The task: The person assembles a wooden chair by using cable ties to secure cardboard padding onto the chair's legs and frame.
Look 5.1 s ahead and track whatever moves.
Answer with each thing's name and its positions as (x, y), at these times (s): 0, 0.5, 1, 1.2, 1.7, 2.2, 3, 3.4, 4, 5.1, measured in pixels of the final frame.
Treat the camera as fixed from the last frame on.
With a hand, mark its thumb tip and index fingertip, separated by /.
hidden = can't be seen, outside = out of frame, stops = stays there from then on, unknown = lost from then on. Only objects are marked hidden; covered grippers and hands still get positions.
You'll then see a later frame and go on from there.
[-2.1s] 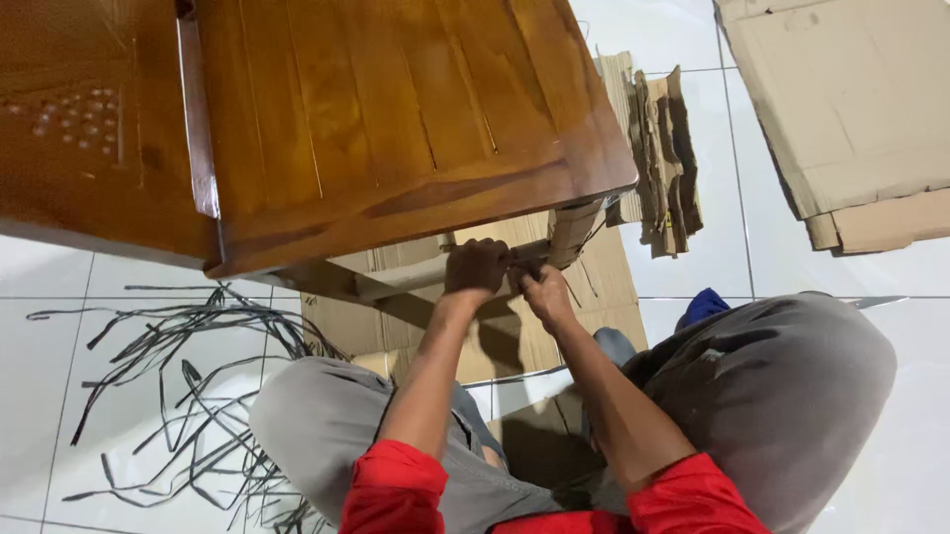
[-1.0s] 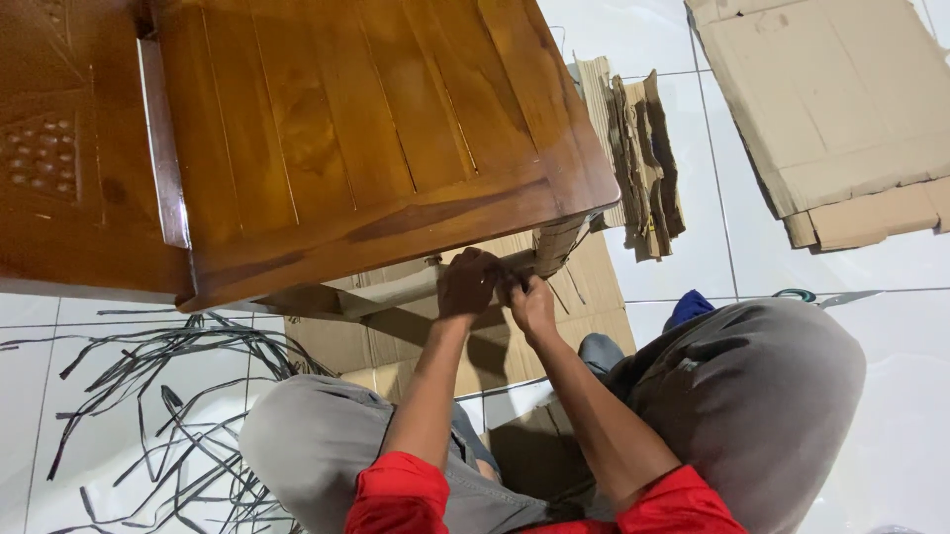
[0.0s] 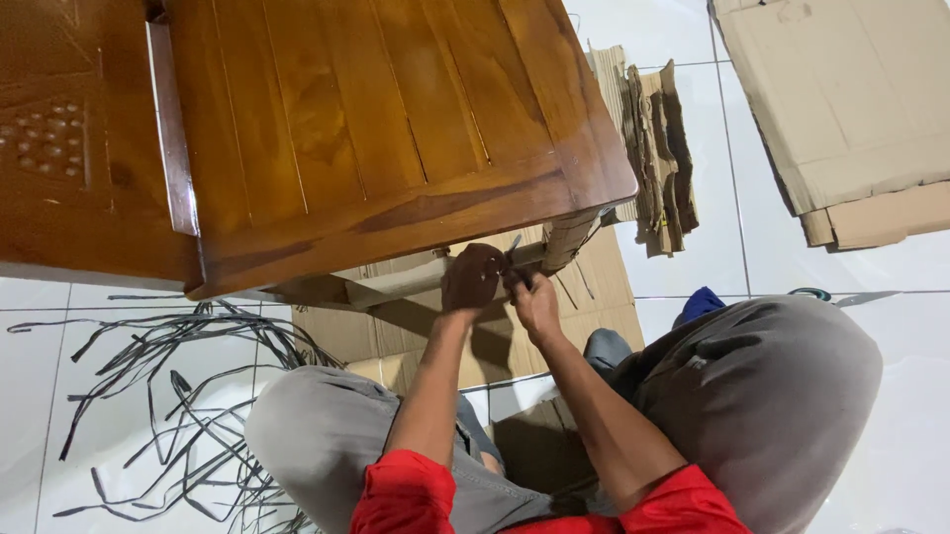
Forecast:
left hand: (495, 268)/(500, 261) (504, 272)/(500, 271) (493, 250)/(489, 253) (482, 248)/(484, 260) (483, 245)/(481, 254) (489, 252)/(491, 257) (500, 259)/(506, 253) (506, 256)/(499, 260) (504, 264)/(504, 262) (503, 263)/(499, 257)
right hand: (513, 277)/(510, 289) (520, 273)/(515, 285) (519, 280)/(519, 284) (522, 282)/(522, 287) (520, 289)/(517, 295) (522, 287)/(526, 299) (511, 269)/(517, 268) (525, 280)/(533, 276) (508, 274)/(518, 277) (516, 276)/(513, 266)

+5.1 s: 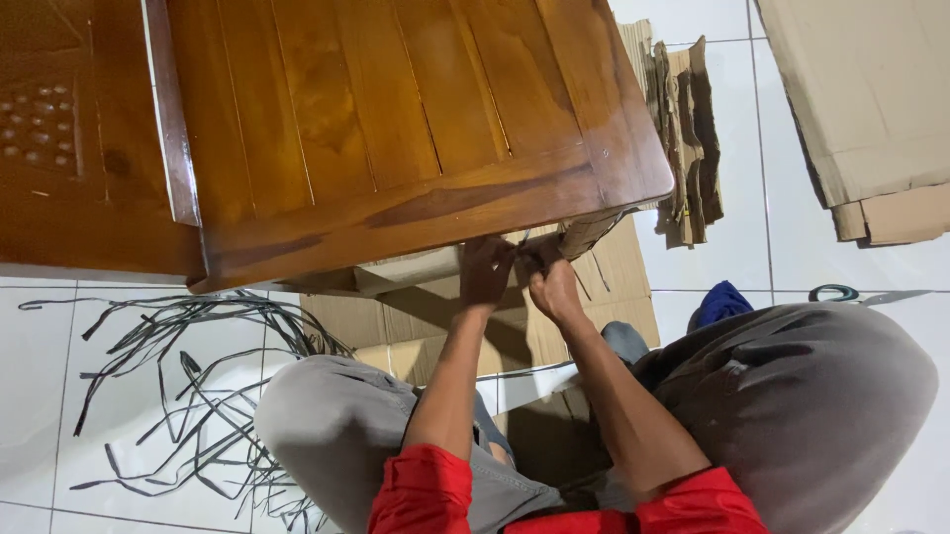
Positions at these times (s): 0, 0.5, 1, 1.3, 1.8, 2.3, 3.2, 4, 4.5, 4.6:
left hand: (516, 254)/(512, 248) (516, 255)/(516, 250) (502, 245)/(501, 247) (502, 244)/(502, 247) (492, 234)/(496, 234) (475, 283)/(467, 284) (367, 393)/(374, 388) (321, 419)/(305, 422) (309, 429)/(303, 431) (299, 426)/(294, 428)
right hand: (531, 270)/(528, 260) (531, 266)/(530, 270) (543, 270)/(543, 273) (537, 279)/(537, 283) (529, 327)/(531, 327) (491, 347)/(492, 343) (401, 402)/(413, 400) (397, 402)/(408, 397) stops

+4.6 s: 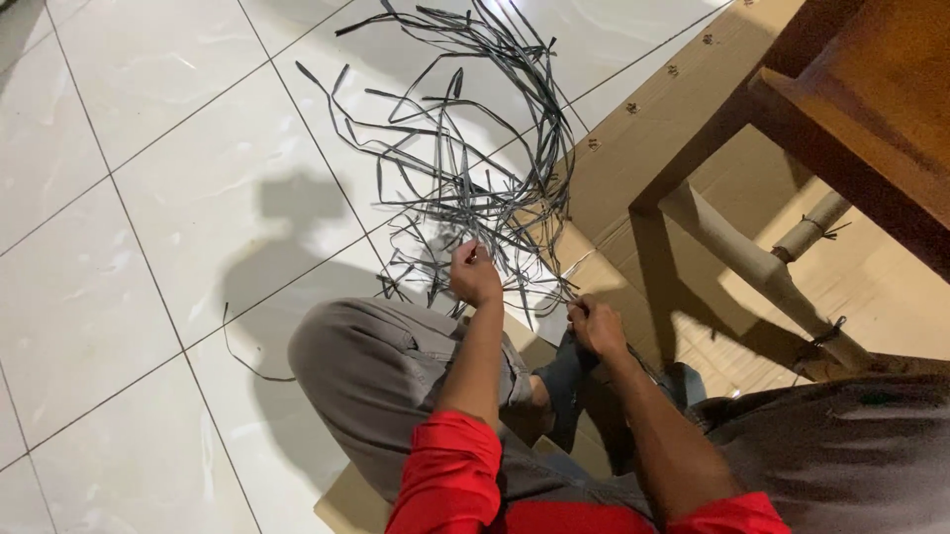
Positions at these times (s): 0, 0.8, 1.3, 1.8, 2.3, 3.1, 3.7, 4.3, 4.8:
black plastic tie strip: (475, 254) (590, 261) (652, 304) (695, 332) (719, 324) (657, 284) (635, 284) (641, 260) (678, 260)
left hand: (481, 248)/(474, 245) (584, 239)/(580, 241) (638, 316)/(636, 314) (679, 339)/(677, 331) (690, 260)/(707, 239) (669, 247)/(648, 234) (632, 256)/(630, 233) (651, 250)/(669, 238) (684, 260)/(681, 256)
right hand: (569, 312)/(572, 313) (616, 265)/(609, 263) (673, 253)/(662, 264) (708, 332)/(705, 323) (722, 338)/(710, 334) (655, 292)/(650, 278) (654, 274)/(627, 283) (641, 263)/(646, 277) (694, 252)/(683, 263)

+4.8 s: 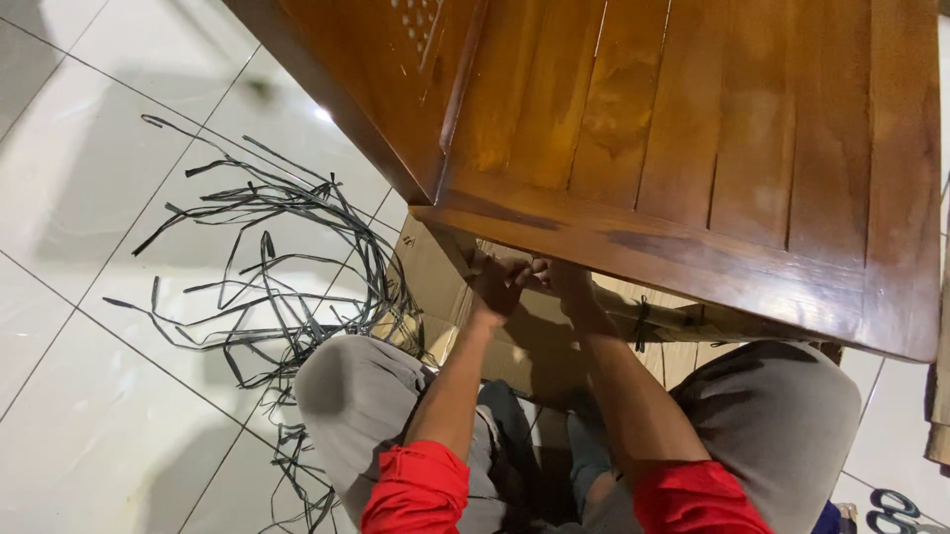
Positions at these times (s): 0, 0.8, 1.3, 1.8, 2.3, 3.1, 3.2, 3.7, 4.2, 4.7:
right hand: (533, 263)/(531, 274) (554, 249)/(545, 252) (553, 259)/(553, 255) (546, 260)/(551, 277) (547, 262)/(546, 269) (533, 278)/(534, 273) (531, 275)/(537, 277) (535, 275)/(541, 273) (524, 276)/(530, 280) (525, 270)/(528, 280)

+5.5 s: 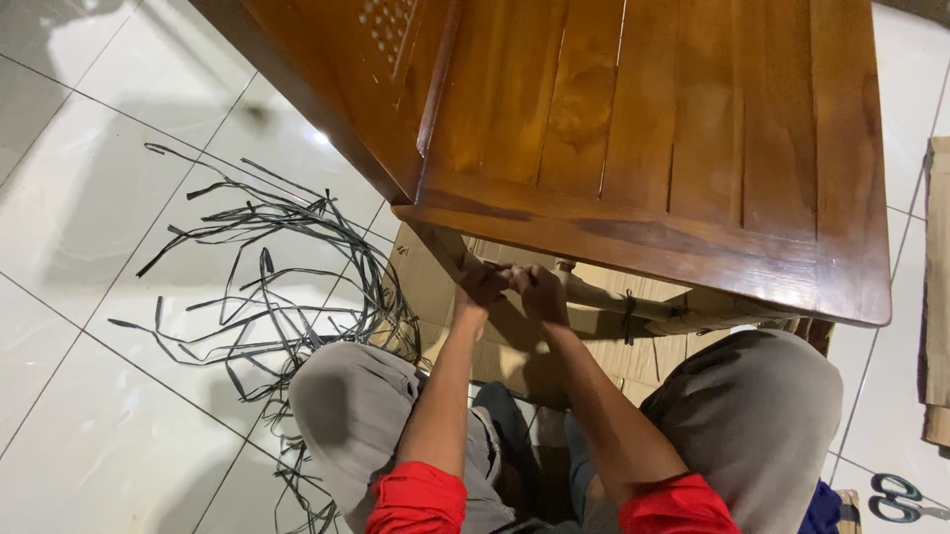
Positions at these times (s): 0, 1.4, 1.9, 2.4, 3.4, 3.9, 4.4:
left hand: (504, 278)/(500, 267) (482, 251)/(470, 258) (493, 243)/(490, 247) (491, 282)/(487, 265) (502, 269)/(502, 267) (504, 269)/(501, 270) (505, 266)/(498, 257)
right hand: (512, 270)/(514, 281) (511, 313)/(514, 296) (505, 311)/(503, 286) (529, 276)/(524, 281) (507, 272)/(512, 276) stops

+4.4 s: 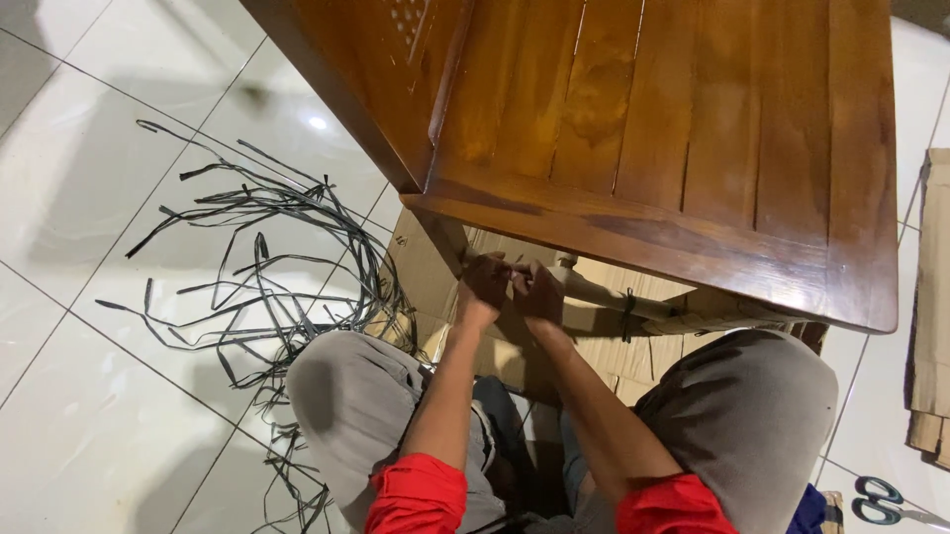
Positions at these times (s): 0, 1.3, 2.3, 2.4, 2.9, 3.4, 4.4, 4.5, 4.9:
left hand: (512, 267)/(504, 257) (512, 274)/(514, 269) (502, 262)/(504, 264) (503, 261)/(503, 262) (508, 255)/(505, 257) (505, 288)/(507, 262) (446, 349)/(438, 343) (434, 360)/(429, 355) (412, 391)/(398, 387)
right hand: (513, 275)/(517, 272) (518, 275)/(516, 270) (518, 289)/(520, 287) (516, 294)/(518, 290) (511, 322)/(520, 317) (515, 356)/(517, 356) (467, 393)/(469, 390) (454, 400)/(455, 396) (435, 418)/(430, 409)

